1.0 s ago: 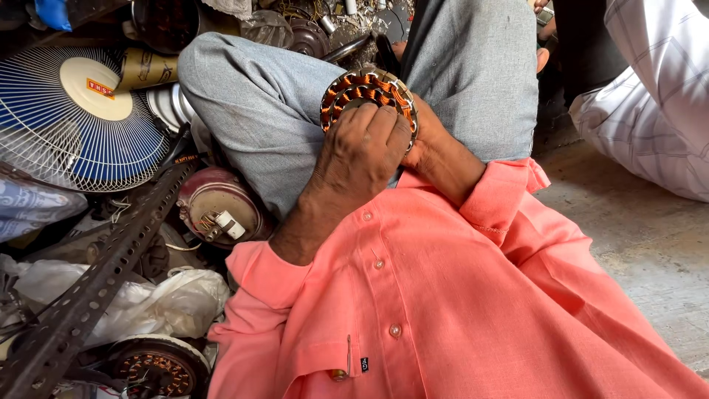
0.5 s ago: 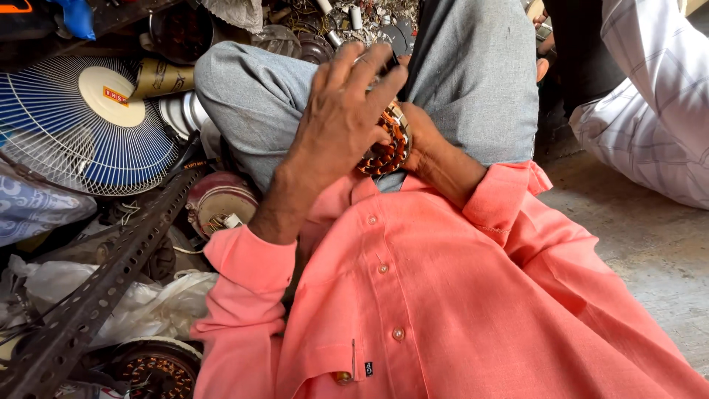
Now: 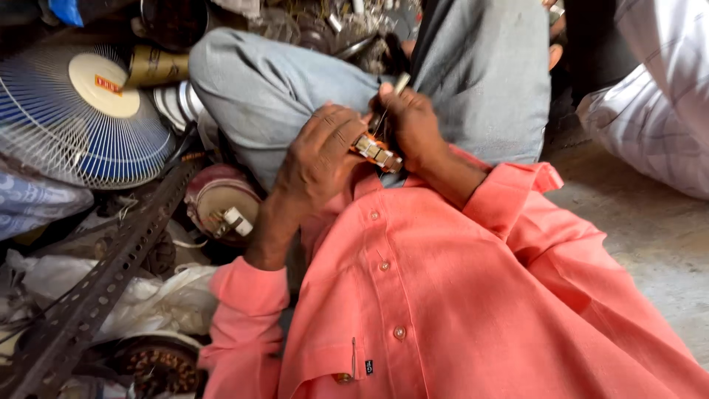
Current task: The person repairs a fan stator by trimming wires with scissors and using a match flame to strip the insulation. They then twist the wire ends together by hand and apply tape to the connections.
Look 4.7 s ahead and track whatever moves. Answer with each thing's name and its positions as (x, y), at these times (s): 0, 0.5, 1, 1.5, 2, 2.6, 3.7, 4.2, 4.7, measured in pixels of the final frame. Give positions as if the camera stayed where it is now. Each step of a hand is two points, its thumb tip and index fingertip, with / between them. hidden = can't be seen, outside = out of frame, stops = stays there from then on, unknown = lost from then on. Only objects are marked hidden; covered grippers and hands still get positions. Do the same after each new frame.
round fan stator with copper windings: (374, 151) (363, 137) (364, 139) (366, 138) (383, 140) (352, 154) (343, 170) (339, 152) (339, 152)
left hand: (366, 154)/(364, 123) (341, 161)/(345, 139) (362, 154)/(356, 149) (293, 100)/(280, 82) (372, 136)/(353, 109) (261, 117)/(275, 105) (219, 110)/(230, 89) (188, 19)/(156, 7) (166, 13)/(140, 3)
right hand: (387, 86)/(376, 106) (368, 106)/(370, 111) (352, 119)/(365, 118) (363, 107)/(373, 112) (398, 72)/(382, 93) (348, 110)/(352, 125) (333, 132)/(343, 93) unknown

